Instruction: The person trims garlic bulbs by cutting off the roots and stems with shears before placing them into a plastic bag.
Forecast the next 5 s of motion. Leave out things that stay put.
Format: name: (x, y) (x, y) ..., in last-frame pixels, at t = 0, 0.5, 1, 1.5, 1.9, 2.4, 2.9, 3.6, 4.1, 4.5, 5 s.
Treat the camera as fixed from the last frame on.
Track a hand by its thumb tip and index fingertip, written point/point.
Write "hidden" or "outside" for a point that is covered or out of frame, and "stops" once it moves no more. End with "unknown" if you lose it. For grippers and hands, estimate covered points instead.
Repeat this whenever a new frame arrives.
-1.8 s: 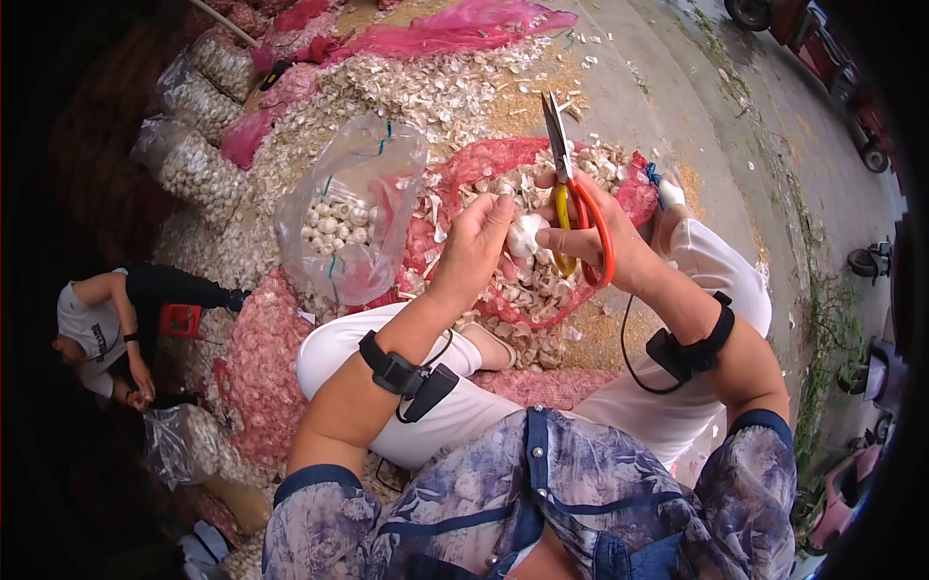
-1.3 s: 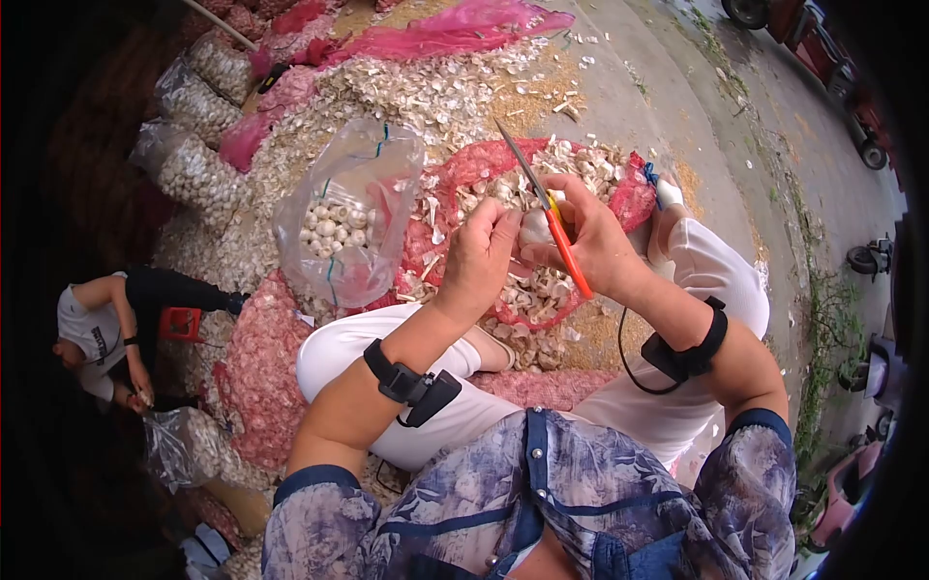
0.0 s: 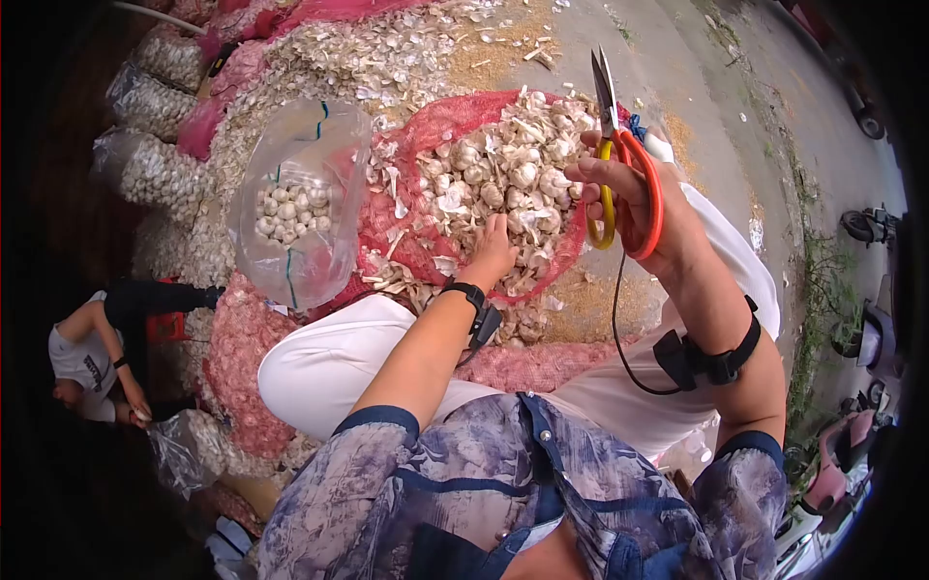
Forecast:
shears with orange and yellow handles: (615, 151) (597, 139) (566, 178) (511, 192) (512, 207) (579, 158) (515, 239) (522, 211) (512, 211) (522, 200) (518, 204)
white garlic bulb: hidden hidden (464, 205) (452, 232) (458, 244) (441, 230) (430, 230) (473, 228) (473, 244) (481, 232) (469, 247)
left hand: (512, 248)/(505, 216) (497, 270)/(509, 242) (479, 202)/(480, 201) (431, 199)/(463, 208) (486, 268)/(469, 225) (429, 195)/(458, 218) (376, 173)/(442, 212) (469, 213)/(481, 193) (455, 205)/(458, 205) (475, 221)/(469, 210) (427, 185)/(435, 183)
right hand: (587, 160)/(587, 141) (566, 153)/(565, 130) (540, 207)/(539, 181) (484, 244)/(499, 191) (498, 260)/(489, 227) (562, 183)/(565, 151) (492, 273)/(501, 213) (489, 217)/(489, 209) (488, 249)/(488, 214) (489, 238)/(494, 202) (490, 270)/(483, 214)

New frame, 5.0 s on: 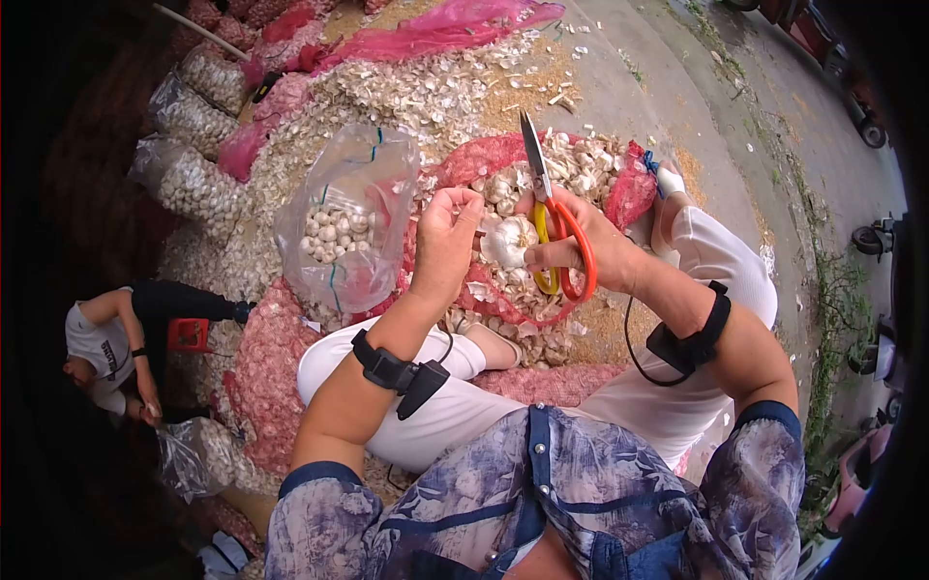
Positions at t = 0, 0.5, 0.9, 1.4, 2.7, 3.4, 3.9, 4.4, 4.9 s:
shears with orange and yellow handles: (550, 207) (565, 198) (559, 199) (566, 193) (555, 207) (558, 197) (591, 184) (623, 175) (610, 172)
white garlic bulb: (511, 242) (519, 231) (529, 241) (513, 232) (529, 231) (542, 231) (354, 211) hidden hidden
left hand: (476, 194)/(482, 195) (496, 210)/(505, 210) (523, 224)/(529, 220) (485, 200)/(496, 211) (526, 228)/(521, 224) (546, 284)/(549, 262) (356, 201)/(370, 202) (517, 272)/(520, 257) (524, 306)/(538, 291)
right hand: (529, 260)/(522, 217) (540, 225)/(534, 196) (533, 226)/(534, 200) (536, 223)/(532, 183) (541, 255)/(534, 151) (543, 247)/(549, 157) (566, 217)/(565, 165) (598, 190)/(600, 167) (586, 193)/(587, 166)

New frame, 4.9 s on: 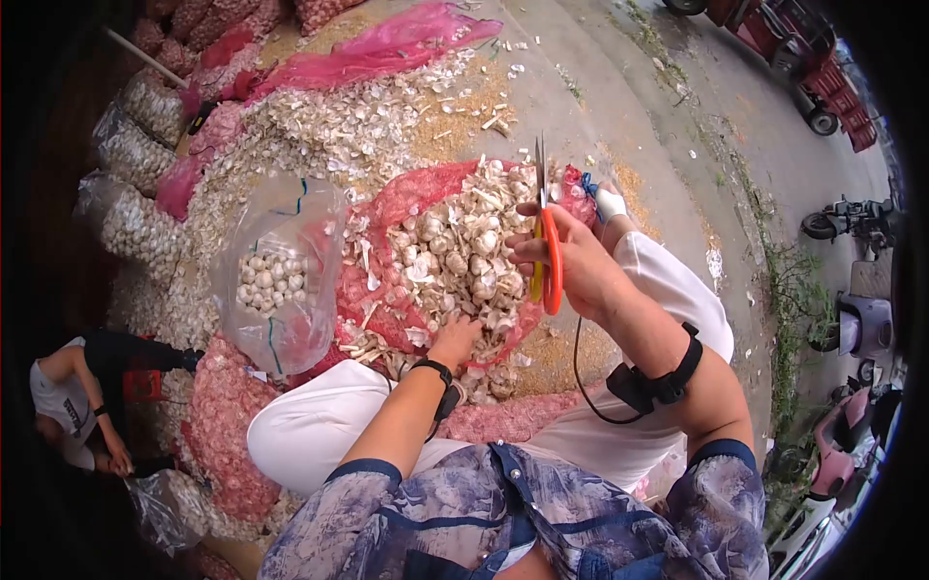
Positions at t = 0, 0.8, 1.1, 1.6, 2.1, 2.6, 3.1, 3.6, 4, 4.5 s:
shears with orange and yellow handles: (544, 222) (499, 254) (470, 310) (455, 276) (474, 252) (488, 247) (473, 292) (469, 290) (479, 256) (477, 267)
white garlic bulb: hidden (408, 264) (363, 329) (394, 316) (381, 292) (402, 299) (377, 289) (381, 284) (418, 301) (404, 300)
small garlic bulb: hidden hidden hidden (408, 298) (400, 267) (432, 282) (396, 268) (400, 261) (443, 287) (445, 313)
left hand: (466, 344)/(478, 327) (425, 252)/(436, 240) (358, 291)/(385, 265) (421, 312)/(413, 299) (413, 284)/(420, 269) (436, 294)/(444, 276) (412, 285)/(399, 247) (418, 285)/(400, 248) (459, 308)/(442, 258) (439, 301)/(429, 296)
right hand: (517, 250)/(520, 214) (480, 283)/(479, 253) (444, 334)/(440, 288) (430, 314)/(439, 269) (451, 285)/(459, 245) (466, 281)/(473, 246) (450, 332)/(462, 274) (449, 312)/(458, 291) (454, 278)/(455, 255) (450, 308)/(454, 264)

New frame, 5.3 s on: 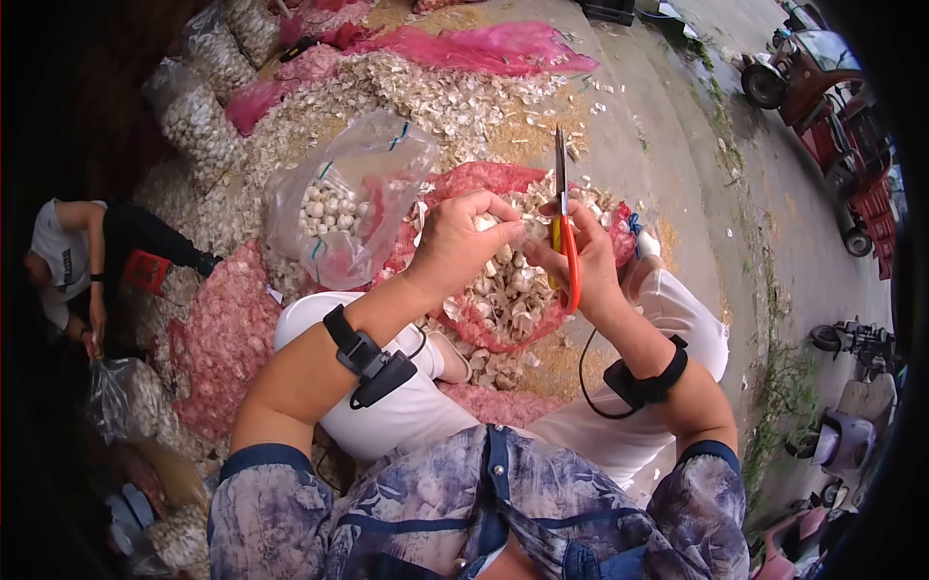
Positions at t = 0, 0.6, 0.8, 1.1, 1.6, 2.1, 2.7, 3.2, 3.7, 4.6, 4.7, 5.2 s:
shears with orange and yellow handles: (563, 220) (567, 217) (564, 214) (559, 218) (565, 216) (563, 220) (595, 217) (594, 221) (586, 219) (565, 222) stops
white garlic bulb: (485, 225) (478, 218) (474, 216) (483, 227) (488, 235) (489, 244) hidden hidden hidden hidden hidden hidden
left hand: (520, 228)/(509, 224) (511, 216)/(503, 218) (511, 214)/(507, 219) (517, 225)/(508, 227) (525, 235)/(517, 239) (514, 210)/(518, 231) (474, 278)/(483, 266) (485, 310)/(494, 297) (546, 227)/(544, 240) (524, 217)/(522, 217) (535, 222)/(534, 211) (528, 227)/(521, 221)
right hand: (527, 246)/(542, 216) (527, 242)/(544, 207) (525, 236)/(544, 204) (523, 249)/(538, 212) (533, 238)/(550, 209) (533, 233)/(537, 214) (572, 219)/(577, 204) (575, 231)/(572, 219) (560, 231)/(568, 209) (533, 246)/(543, 210) stops

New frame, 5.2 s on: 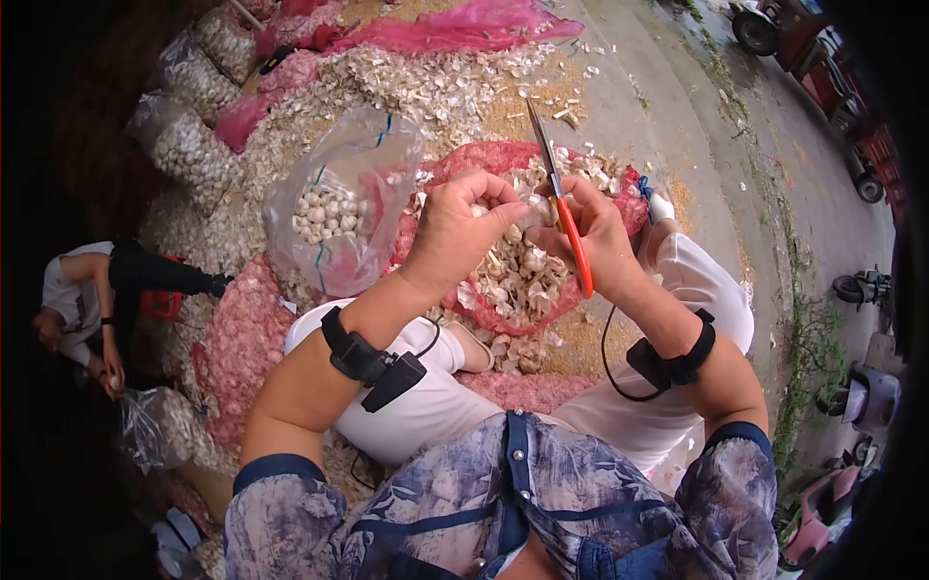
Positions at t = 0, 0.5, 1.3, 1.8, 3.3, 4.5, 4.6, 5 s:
shears with orange and yellow handles: (560, 203) (563, 197) (568, 200) (579, 197) (562, 214) stops
small garlic bulb: (534, 215) (540, 210) (537, 215) (537, 205) (528, 220) (528, 229) stops
white garlic bulb: (478, 212) (486, 219) (483, 221) (476, 227) (482, 259) (473, 224) stops
left hand: (522, 212)/(514, 206) (526, 219)/(523, 201) (525, 225)/(517, 214) (523, 225)/(519, 203) (517, 225)/(514, 212) (521, 214)/(525, 190) (523, 217)/(528, 188) (520, 228)/(529, 212)
right hand: (528, 238)/(539, 198) (538, 233)/(544, 190) (541, 238)/(541, 197) (549, 230)/(554, 187) (546, 245)/(540, 204) (535, 246)/(521, 206) (535, 245)/(524, 208) (532, 253)/(524, 224)

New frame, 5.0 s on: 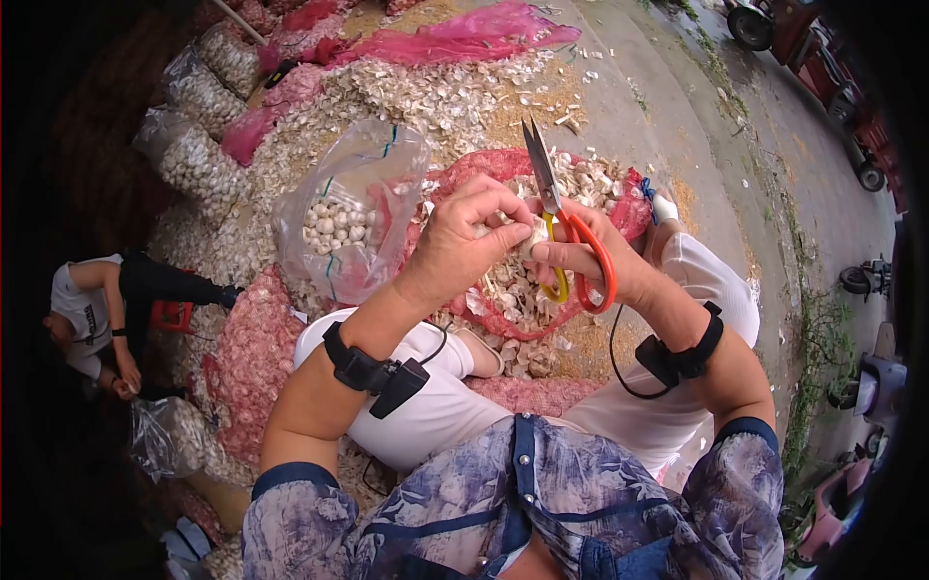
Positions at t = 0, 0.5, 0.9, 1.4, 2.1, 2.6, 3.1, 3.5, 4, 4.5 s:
shears with orange and yellow handles: (559, 217) (563, 214) (562, 217) (570, 204) (568, 207) (565, 209) (567, 206) (575, 201) (570, 210) (567, 211)
small garlic bulb: (531, 235) (532, 228) (534, 230) (542, 220) (543, 221) (540, 225) (541, 219) (545, 212) (537, 224) (536, 226)
white garlic bulb: (480, 232) (487, 240) (489, 239) (488, 239) (492, 244) (492, 239) (488, 237) (490, 237) (493, 264) (497, 263)
left hand: (524, 229)/(532, 214) (532, 250)/(535, 213) (538, 261)/(532, 216) (532, 257)/(534, 221) (530, 252)/(518, 241) (530, 249)/(537, 213) (526, 244)/(525, 219) (524, 239)/(516, 231) (522, 226)/(518, 221) (524, 225)/(529, 228)
right hand: (536, 253)/(527, 226) (542, 243)/(531, 227) (546, 243)/(538, 240) (548, 232)/(534, 208) (547, 235)/(533, 212) (542, 236)/(537, 215) (545, 233)/(532, 209) (548, 218)/(543, 206) (533, 247)/(545, 216) (535, 239)/(541, 216)

